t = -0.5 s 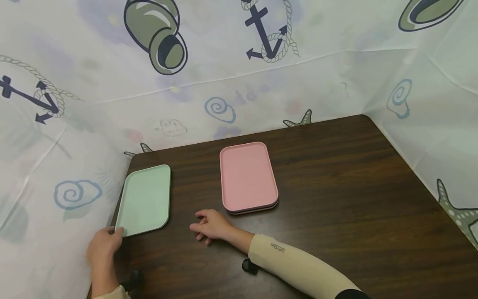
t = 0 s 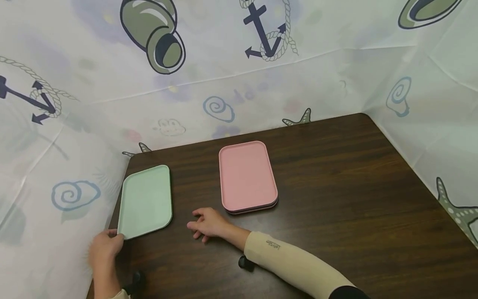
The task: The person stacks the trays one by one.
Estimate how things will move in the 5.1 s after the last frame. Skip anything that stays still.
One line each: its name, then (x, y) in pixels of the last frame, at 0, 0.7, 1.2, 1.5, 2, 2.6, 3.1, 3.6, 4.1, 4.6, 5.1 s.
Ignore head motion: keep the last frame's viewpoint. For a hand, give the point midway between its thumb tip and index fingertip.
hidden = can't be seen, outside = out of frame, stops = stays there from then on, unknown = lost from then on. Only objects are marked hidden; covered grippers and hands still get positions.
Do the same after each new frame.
mint green tray: (146, 201) (153, 202) (156, 203) (154, 206) (151, 204) (164, 191) (194, 178) (230, 172) (245, 171) (247, 172) (248, 173)
left hand: (112, 234) (127, 233) (132, 236) (132, 240) (130, 241) (147, 229) (173, 214) (204, 205) (217, 199) stops
right hand: (184, 218) (176, 209) (179, 207) (179, 209) (180, 206) (196, 196) (224, 191) (257, 192) (270, 192) stops

